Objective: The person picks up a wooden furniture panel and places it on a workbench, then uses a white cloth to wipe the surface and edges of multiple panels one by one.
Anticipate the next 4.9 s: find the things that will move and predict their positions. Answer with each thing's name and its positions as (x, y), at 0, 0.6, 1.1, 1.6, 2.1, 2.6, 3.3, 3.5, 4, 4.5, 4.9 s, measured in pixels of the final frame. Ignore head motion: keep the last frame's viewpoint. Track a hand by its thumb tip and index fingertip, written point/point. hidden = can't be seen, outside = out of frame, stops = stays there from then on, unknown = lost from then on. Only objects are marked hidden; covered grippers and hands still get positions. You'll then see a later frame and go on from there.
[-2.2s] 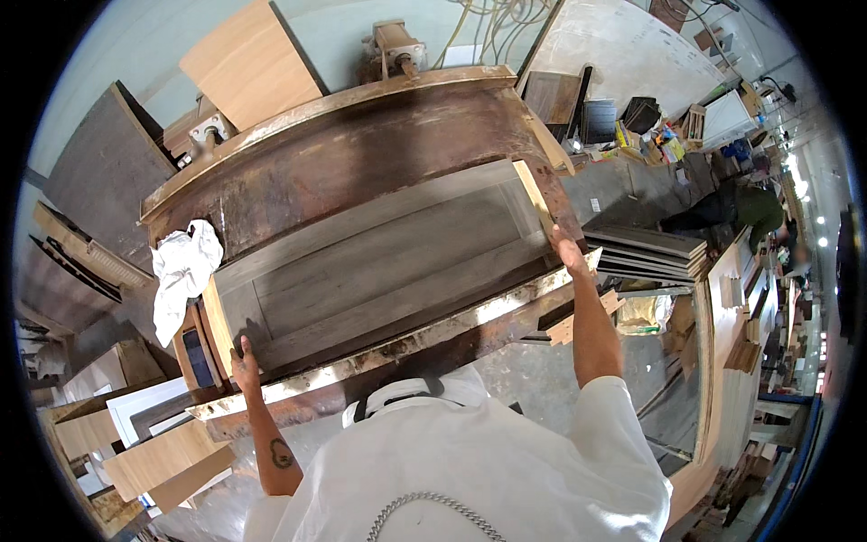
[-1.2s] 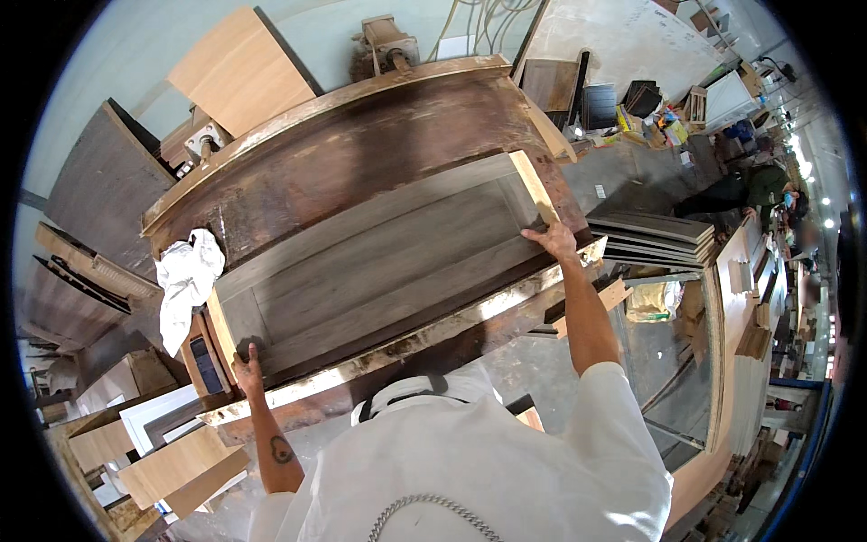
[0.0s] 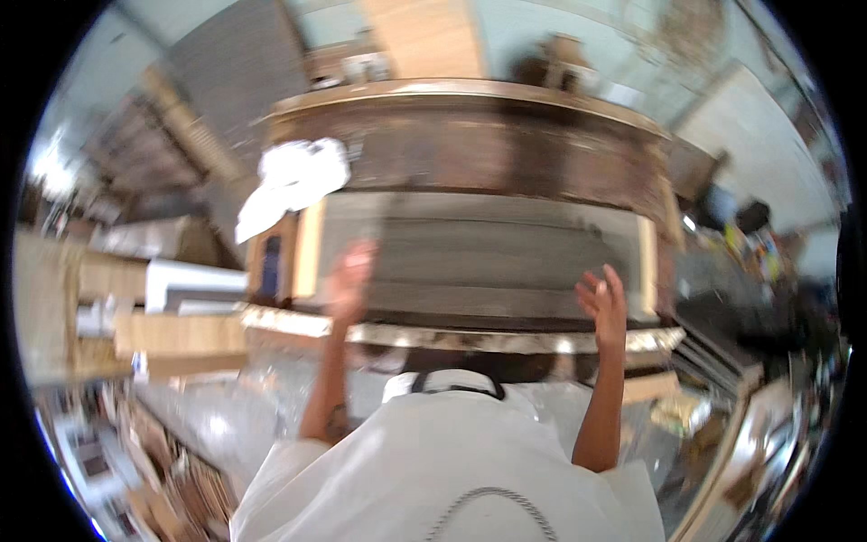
grey wooden door panel: hidden hidden hidden (627, 381) (637, 389) (781, 343) (562, 188) (552, 193) (509, 173) (497, 162) (506, 165)
left hand: (337, 263)/(355, 248) (526, 365)/(556, 264) (485, 295)/(579, 279) (547, 352)/(554, 351) (581, 429)/(588, 395) (671, 443)/(667, 440) (468, 216)/(501, 211) (495, 206)/(518, 212) (493, 176)/(512, 199) (393, 154)/(364, 143) (381, 150)/(341, 153)
right hand: (601, 284)/(606, 268) (549, 336)/(521, 323) (538, 386)/(542, 352) (634, 394)/(621, 388) (651, 406)/(633, 393) (762, 492)/(773, 429) (745, 384)/(737, 385) (740, 291)/(738, 307) (670, 175)/(680, 196) (629, 185)/(652, 187) (623, 175)/(648, 179)

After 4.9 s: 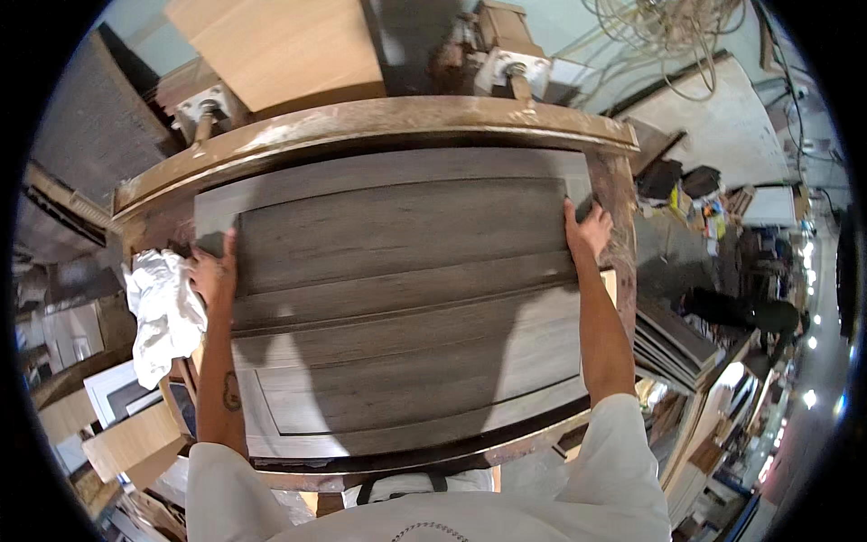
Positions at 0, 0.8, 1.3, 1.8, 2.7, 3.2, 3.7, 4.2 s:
grey wooden door panel: (404, 230) (380, 229) (370, 224) (375, 219) (388, 225) (402, 224) (395, 227) (382, 221)
left hand: (233, 236)/(191, 248) (246, 222)/(199, 226) (244, 220)/(199, 224) (243, 218)/(198, 223) (243, 226)/(198, 229) unknown

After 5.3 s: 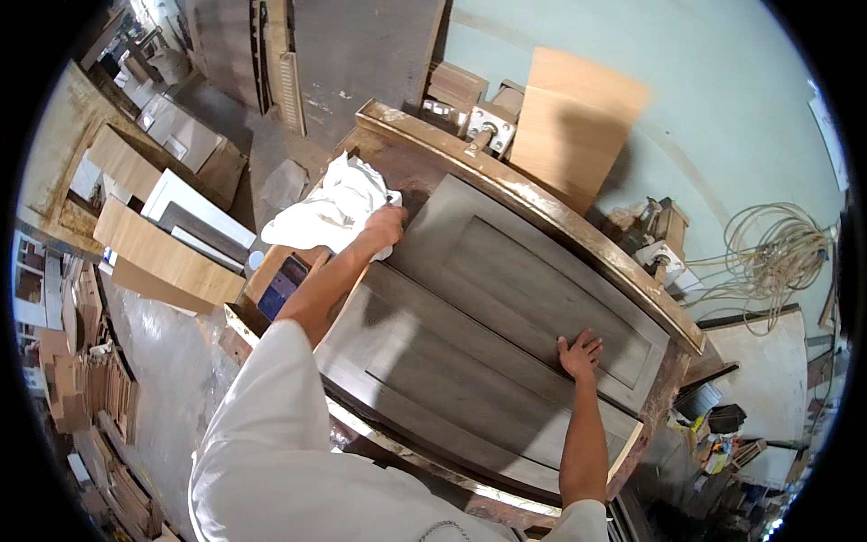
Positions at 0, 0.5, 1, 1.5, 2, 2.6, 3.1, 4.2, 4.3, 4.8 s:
grey wooden door panel: hidden (543, 297) (552, 311) (570, 315) (547, 315) (509, 391) (487, 399) stops
white cloth: (336, 210) (343, 208) (342, 209) (354, 211) (327, 233) (320, 226) (320, 232) (331, 252) (343, 253) (341, 247)
left hand: (407, 234)/(399, 221) (371, 233)/(372, 229) (367, 222)/(351, 231) (315, 243)/(314, 221) (300, 237)/(306, 235) (330, 241)/(346, 238) (328, 307)/(322, 300) (365, 301)/(355, 275) (380, 303)/(372, 279) (367, 294)/(370, 273)

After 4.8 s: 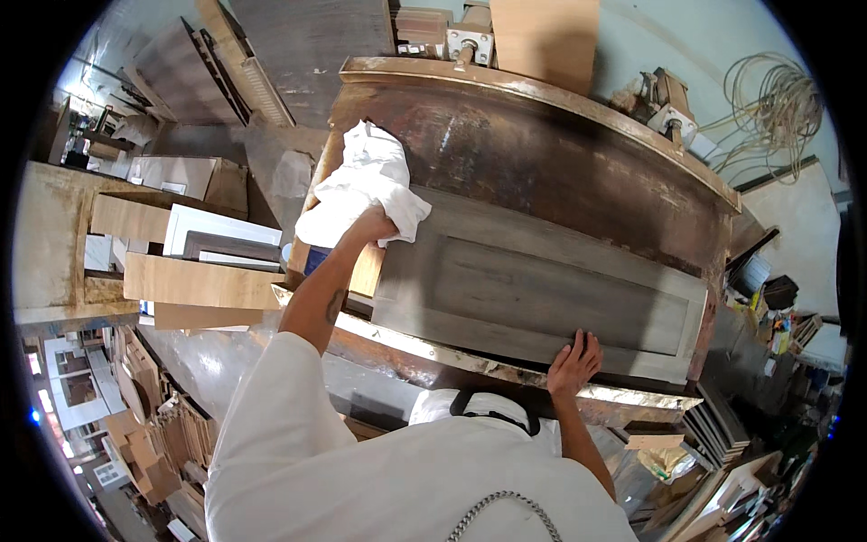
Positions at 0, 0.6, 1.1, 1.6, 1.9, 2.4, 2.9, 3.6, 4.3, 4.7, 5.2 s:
grey wooden door panel: (553, 289) (554, 288) (553, 291) (551, 292) (552, 290) (554, 286) (552, 287) (556, 294) (551, 292) (549, 281) (583, 300)
left hand: (403, 227)/(400, 208) (375, 208)/(361, 196) (406, 228)/(385, 224) (413, 227)/(404, 227) (405, 225)/(394, 221) (395, 222)/(387, 219) (382, 230)/(380, 222) (401, 194)/(370, 211) (402, 217)/(384, 218) (357, 211)/(352, 228) (349, 253)/(377, 257)
right hand: (570, 347)/(582, 333) (568, 344)/(581, 330) (568, 346)/(581, 331) (569, 345)/(581, 330) (568, 345)/(580, 330) (568, 343)/(580, 328) (567, 344)/(580, 328) (569, 346)/(582, 332) (564, 341)/(577, 330) (591, 344)/(599, 333) (672, 368)/(684, 364)

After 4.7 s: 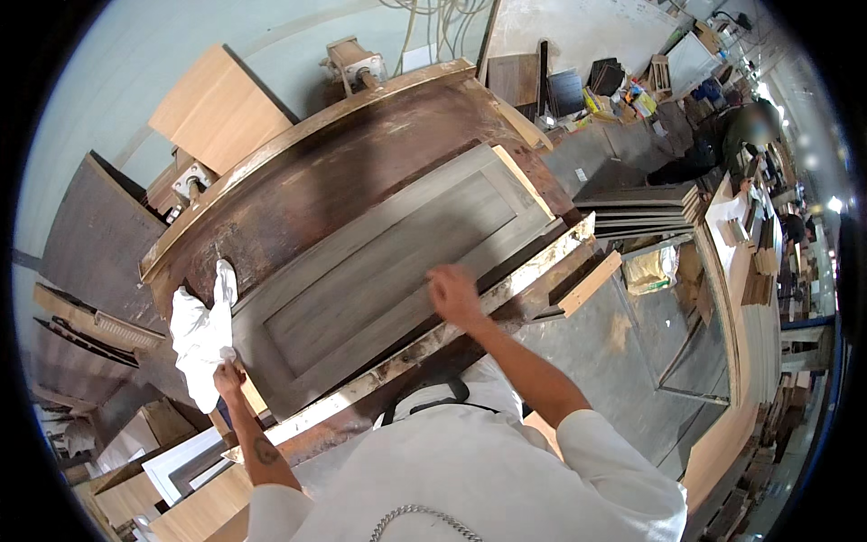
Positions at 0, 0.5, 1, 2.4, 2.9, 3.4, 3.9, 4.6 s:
grey wooden door panel: (386, 275) (400, 267) (393, 265) (400, 297) stops
grey wooden door panel: hidden hidden hidden (586, 289) (571, 288) (612, 303) (577, 147) (396, 129)
left hand: (225, 357)/(232, 370) (242, 388)/(255, 375) (263, 371)/(237, 379) (312, 348)/(305, 351) (541, 325)/(535, 321) (540, 370)/(537, 335) (552, 286)/(551, 254) (327, 186)/(343, 175)
right hand: (436, 287)/(434, 273) (540, 227)/(549, 213) (517, 231)/(543, 215) (604, 287)/(589, 293) (590, 293)/(565, 294) (649, 299)/(610, 294) (717, 282)/(727, 268) (666, 217)/(652, 236)

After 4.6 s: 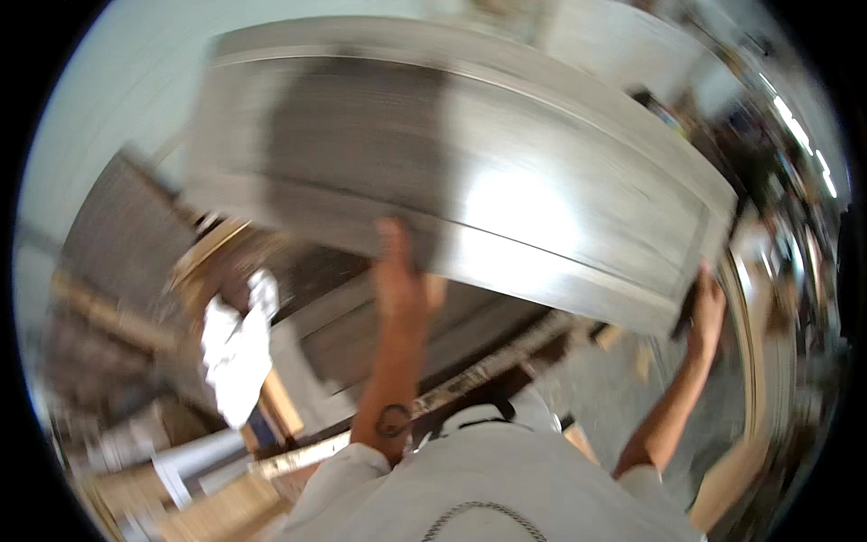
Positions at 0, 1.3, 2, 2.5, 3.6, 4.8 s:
grey wooden door panel: (467, 169) (393, 211) (395, 219) (398, 226) (389, 219) (386, 221)
left hand: (399, 225)/(410, 211) (286, 276)/(287, 283) (285, 277)/(251, 290) (278, 267)/(246, 280) (292, 256)/(252, 268) (290, 256)/(251, 264)
right hand: (706, 267)/(691, 283) (542, 156)/(552, 145) (510, 172)/(531, 161) (504, 169)/(525, 150) (513, 160)/(529, 144) (512, 161)/(527, 145)

